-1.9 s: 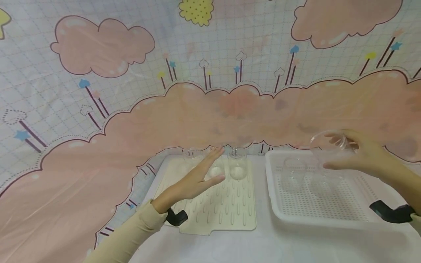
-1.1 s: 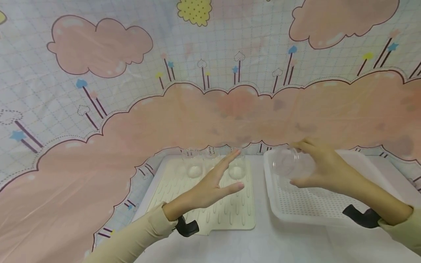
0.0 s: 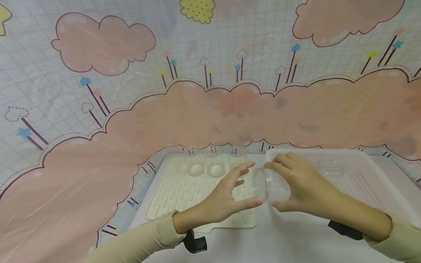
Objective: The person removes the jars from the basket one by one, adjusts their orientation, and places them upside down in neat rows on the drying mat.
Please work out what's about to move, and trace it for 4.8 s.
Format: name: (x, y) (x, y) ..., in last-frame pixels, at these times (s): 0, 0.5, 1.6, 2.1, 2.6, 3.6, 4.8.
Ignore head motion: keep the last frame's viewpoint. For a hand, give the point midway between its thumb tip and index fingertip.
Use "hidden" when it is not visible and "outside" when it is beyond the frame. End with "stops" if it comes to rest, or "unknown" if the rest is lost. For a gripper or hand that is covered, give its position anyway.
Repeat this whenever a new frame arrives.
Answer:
clear plastic jar: (271, 186) (266, 188) (269, 184) (271, 180) (273, 176) (269, 174) (253, 165)
left hand: (253, 179) (256, 185) (251, 184) (250, 181) (252, 178) (250, 175) (187, 160)
right hand: (265, 186) (258, 190) (261, 176) (285, 162) (290, 167) (278, 165) (259, 154)

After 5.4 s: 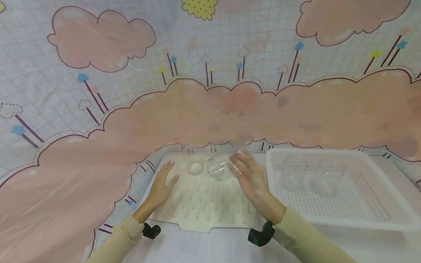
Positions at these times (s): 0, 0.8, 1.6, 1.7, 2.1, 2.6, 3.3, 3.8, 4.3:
clear plastic jar: (228, 164) (208, 164) (199, 170) (197, 171) (193, 176) (190, 179) stops
left hand: (172, 168) (170, 180) (171, 184) stops
right hand: (236, 154) (215, 156) (193, 162) (191, 163) (185, 166) (181, 171) (179, 175) (179, 170) (191, 158)

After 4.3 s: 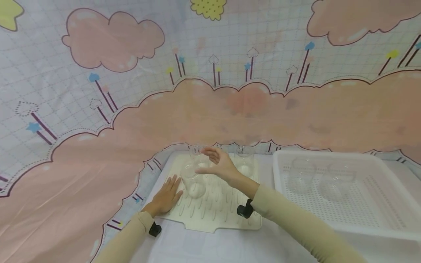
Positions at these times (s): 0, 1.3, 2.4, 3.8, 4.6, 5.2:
right hand: (196, 158) (270, 137) (321, 144) (335, 172) (328, 179) (330, 176)

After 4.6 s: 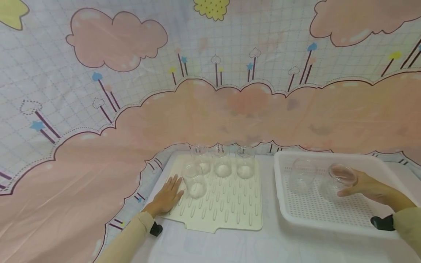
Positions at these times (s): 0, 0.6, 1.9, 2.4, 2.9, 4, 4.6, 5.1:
clear plastic jar: (338, 182) (342, 182) (358, 170) (358, 164) (347, 158) (307, 176) (290, 193) (280, 199)
left hand: (178, 184) (177, 185) (167, 161) (175, 150) (198, 143) (250, 166) (262, 182) (268, 193)
right hand: (329, 180) (332, 177) (345, 165) (346, 159) (335, 156) (298, 179) (282, 196) (273, 201)

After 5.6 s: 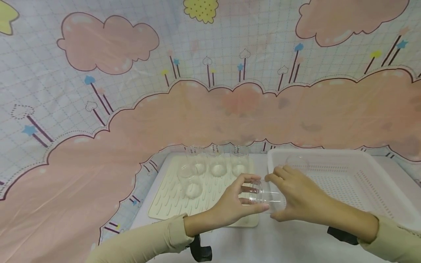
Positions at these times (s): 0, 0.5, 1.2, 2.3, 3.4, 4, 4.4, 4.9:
clear plastic jar: (267, 196) (273, 184) (269, 170) (267, 167) (260, 162) (251, 160) (242, 162) (231, 163)
left hand: (259, 190) (253, 181) (246, 169) (244, 166) (211, 150) (179, 153) (169, 164) (164, 176)
right hand: (264, 198) (266, 181) (282, 161) (276, 158) (267, 151) (254, 148) (247, 150) (239, 153)

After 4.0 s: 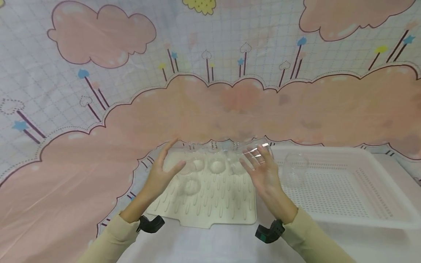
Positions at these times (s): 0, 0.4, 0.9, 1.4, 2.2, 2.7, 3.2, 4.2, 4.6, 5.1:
clear plastic jar: (251, 159) (242, 160) (230, 161) (229, 165) (221, 174) (215, 176) stops
left hand: (177, 150) (166, 161) (162, 173) (167, 180) (168, 186) stops
right hand: (254, 146) (246, 148) (239, 151) (230, 155) (214, 163) (207, 168) (204, 170) (212, 161) (226, 154) (243, 146)

